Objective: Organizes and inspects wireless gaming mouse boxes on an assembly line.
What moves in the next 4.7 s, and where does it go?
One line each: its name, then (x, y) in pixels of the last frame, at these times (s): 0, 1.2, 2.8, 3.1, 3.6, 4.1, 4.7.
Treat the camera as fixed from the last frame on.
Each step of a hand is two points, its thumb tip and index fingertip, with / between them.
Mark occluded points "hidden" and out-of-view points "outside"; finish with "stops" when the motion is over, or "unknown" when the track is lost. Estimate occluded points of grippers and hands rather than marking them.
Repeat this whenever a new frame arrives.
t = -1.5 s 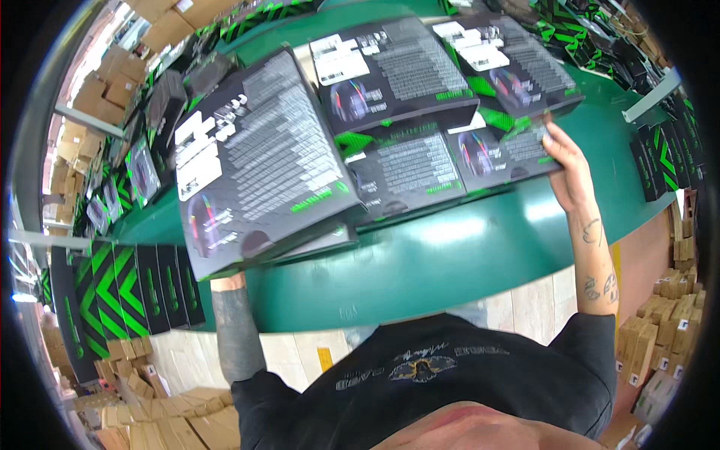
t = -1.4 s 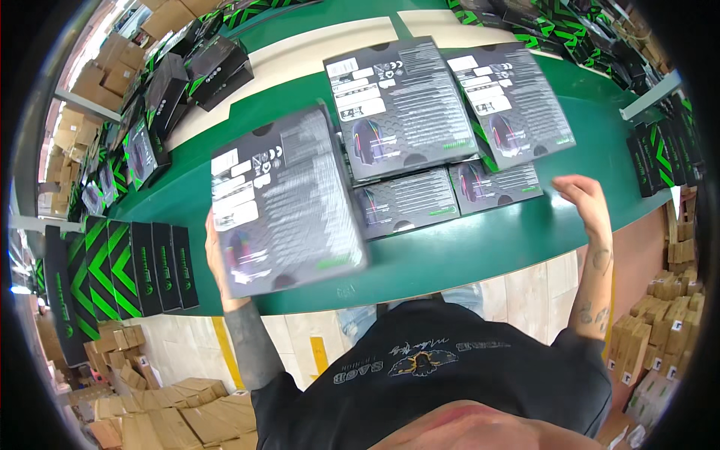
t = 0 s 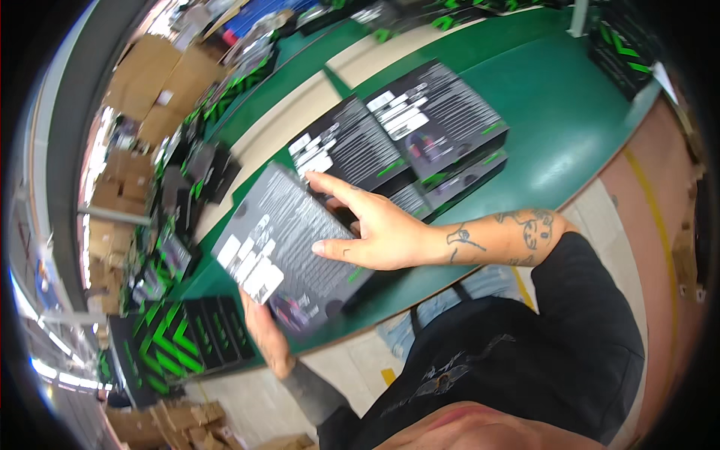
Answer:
black and green gaming mouse box: (289, 247) (557, 99) stops
black and green gaming mouse box: hidden (295, 230) (247, 240) (296, 240) (286, 228) stops
black and green gaming mouse box: (349, 146) (347, 158) (348, 177) (398, 223) (409, 202) (378, 211) (326, 224)
black and green gaming mouse box: (436, 116) (436, 116) (455, 69) (437, 107) (459, 108) (459, 149) (480, 137)
left hand: (259, 299)/(248, 268) (275, 262)/(252, 239) (227, 293)/(216, 269) (282, 281)/(265, 257) (411, 285)/(375, 223) (367, 280)/(336, 227) (305, 265)/(316, 279)
right hand: (326, 252)/(314, 176) (360, 119)/(349, 85) (591, 86)/(543, 72) (506, 116)/(497, 97) (509, 108)/(499, 97) (509, 152)/(498, 126) (427, 231)/(408, 167)

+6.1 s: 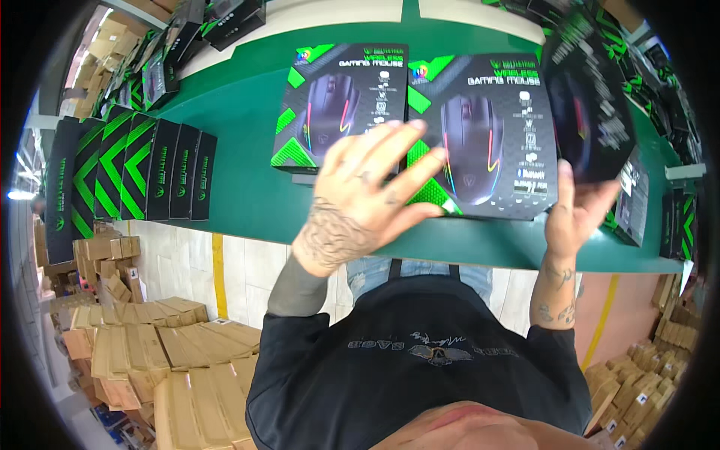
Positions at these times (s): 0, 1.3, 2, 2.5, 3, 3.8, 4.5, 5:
black and green gaming mouse box: (341, 107) (339, 143) (188, 94) hidden hidden hidden hidden hidden
black and green gaming mouse box: (481, 135) (469, 144) (361, 55) hidden hidden hidden hidden hidden
black and green gaming mouse box: (587, 112) (564, 132) (510, 40) hidden hidden hidden hidden hidden
black and green gaming mouse box: hidden hidden hidden (352, 127) (353, 90) (311, 122) stops
black and green gaming mouse box: (471, 144) (471, 144) (471, 144) (471, 144) (522, 105) (417, 144) (422, 145) (403, 162)
black and green gaming mouse box: (579, 198) (579, 198) (579, 198) (548, 153) (615, 138) (515, 153) (530, 168) (540, 174)
left hand: (425, 211)/(434, 152) (279, 197)/(263, 161) (189, 128)/(170, 94) (342, 179)/(311, 113) (269, 142)/(271, 115) (380, 207)/(358, 137) (341, 167)/(337, 158) (336, 216)/(334, 192)
right hand: (567, 169)/(610, 146) (603, 195)/(610, 172) (551, 157)/(602, 117) (577, 132)/(592, 121) (639, 151)/(629, 125) (537, 130)/(560, 102) (506, 76)/(482, 33) (560, 207)/(536, 102)

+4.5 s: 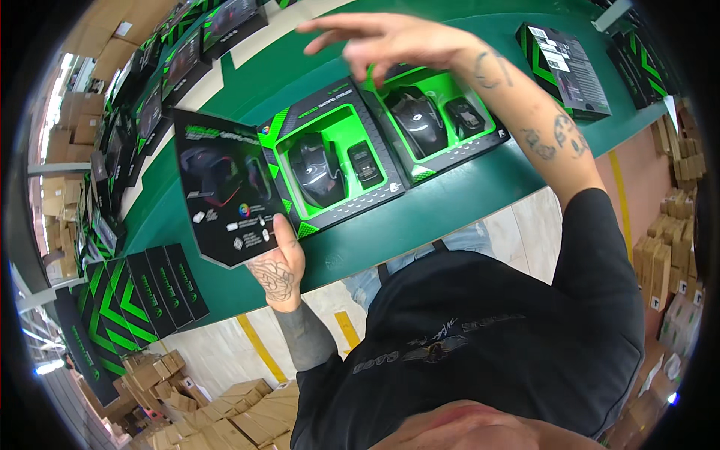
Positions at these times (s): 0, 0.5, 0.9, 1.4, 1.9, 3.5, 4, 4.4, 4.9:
black and green gaming mouse box: (234, 194) (234, 194) (239, 202) (247, 209) (250, 214) hidden hidden hidden hidden
black and green gaming mouse box: (332, 157) (326, 181) (325, 169) (325, 169) (325, 169) hidden hidden hidden hidden
black and green gaming mouse box: (433, 118) (426, 124) (455, 109) (463, 110) (473, 98) hidden hidden hidden hidden
black and green gaming mouse box: hidden hidden hidden hidden hidden (240, 8) (247, 2) (251, 18) (258, 35)
left hand: (278, 217)/(273, 209) (302, 257)/(289, 238) (297, 251)/(243, 217) (218, 271)/(214, 265) (273, 292)/(233, 260) outside/(239, 3) (252, 18)/(241, 12) (236, 23)/(238, 19) (227, 32)/(230, 29)
right hand: (344, 54)/(312, 26) (450, 151)/(358, 65) (468, 62)/(465, 40) (470, 58)/(467, 47) (490, 65)/(486, 54) outside outside outside outside

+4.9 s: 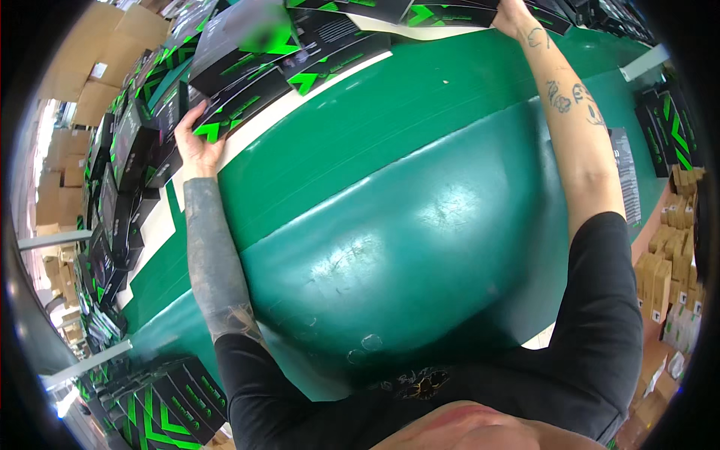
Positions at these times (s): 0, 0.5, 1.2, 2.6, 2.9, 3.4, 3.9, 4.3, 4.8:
black and green gaming mouse box: (242, 43) (208, 69) (200, 279) (252, 351) (263, 363) (262, 349) (246, 323) stops
black and green gaming mouse box: hidden (325, 20) (273, 93) (350, 243) (365, 274) (359, 273) (344, 266) (378, 247) (224, 262)
black and green gaming mouse box: hidden hidden (454, 78) (496, 262) (492, 292) (492, 280) (485, 222) (525, 185) (597, 303)
black and green gaming mouse box: (242, 107) (245, 121) (276, 312) (317, 400) stops
black and green gaming mouse box: (335, 54) (345, 71) (342, 196) (392, 315) stops
black and green gaming mouse box: (452, 13) (433, 8) (504, 202) (481, 388) stops
left hand: (202, 105)/(206, 101) (209, 122)/(207, 113) (236, 303)/(221, 283) (240, 372)/(208, 324) (250, 389)/(217, 338) (231, 387)/(224, 351) (355, 357)/(290, 316) (417, 323)/(359, 253) (115, 404)/(126, 361)
right hand: outside outside (519, 60)/(501, 52) (558, 220)/(543, 169) (555, 260)/(547, 189) (571, 230)/(544, 184) (554, 229)/(533, 181) (577, 182)/(553, 155) (597, 203)/(610, 145)

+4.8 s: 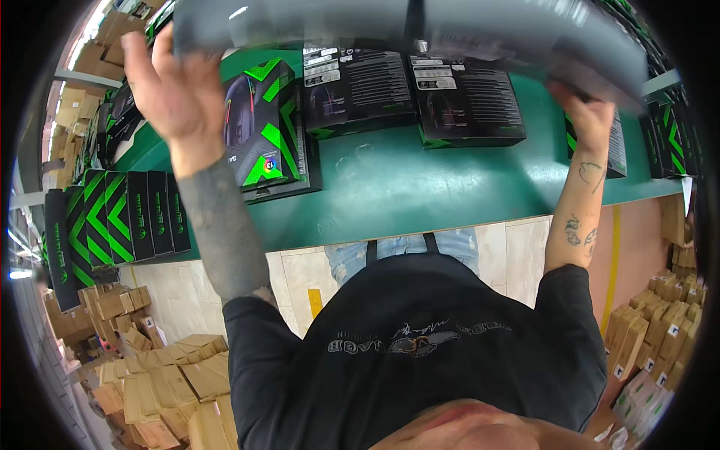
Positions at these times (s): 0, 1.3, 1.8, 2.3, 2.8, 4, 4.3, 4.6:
black and green gaming mouse box: (259, 126) (259, 126) (259, 126) (259, 126) (265, 134) (253, 133) (277, 143) (240, 148)
black and green gaming mouse box: (295, 20) (360, 103) (340, 119) (347, 88) (335, 82) (335, 82) (356, 92) (343, 85)
black and green gaming mouse box: (534, 39) (487, 96) (502, 109) (516, 65) (485, 64) (494, 55) (458, 57) (461, 40)
left hand: (146, 41)/(190, 22) (287, 182)/(271, 162) (303, 200)/(293, 182) (373, 150)/(363, 97) (273, 198)/(218, 146) (313, 154)/(269, 109) (227, 178)/(196, 169) (215, 206)/(199, 160)
right hand: (565, 86)/(568, 44) (414, 8)/outside (444, 76)/(391, 35) (567, 26)/(550, 14) (513, 54)/(499, 34) (525, 40)/(494, 36) (514, 77)/(511, 55) (519, 69)/(517, 35)

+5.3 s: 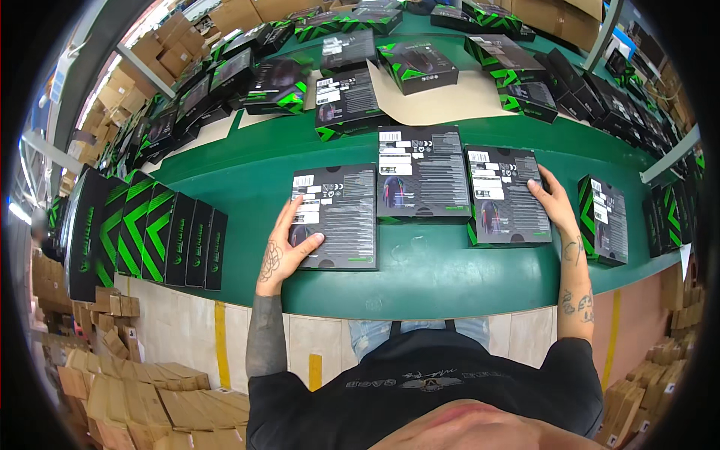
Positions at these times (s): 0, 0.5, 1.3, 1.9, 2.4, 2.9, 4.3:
black and green gaming mouse box: (333, 217) (325, 205) (338, 175) (328, 230) (320, 220) stops
black and green gaming mouse box: (422, 172) (422, 172) (425, 175) (422, 231) (417, 231) (398, 230) (410, 223)
black and green gaming mouse box: (507, 196) (507, 179) (510, 181) (511, 201) (503, 217) (503, 219) (519, 212)
left hand: (323, 238)/(299, 196) (301, 192)/(284, 170) (307, 168)/(300, 158) (329, 276)/(304, 230) (411, 285)/(395, 225) (335, 254)/(324, 234) (413, 322)/(417, 292)
right hand: (530, 181)/(533, 165) (524, 144)/(526, 139) (526, 154)/(526, 142) (533, 243)/(537, 221) (451, 301)/(449, 242) (454, 271)/(461, 233) (518, 268)/(531, 242)

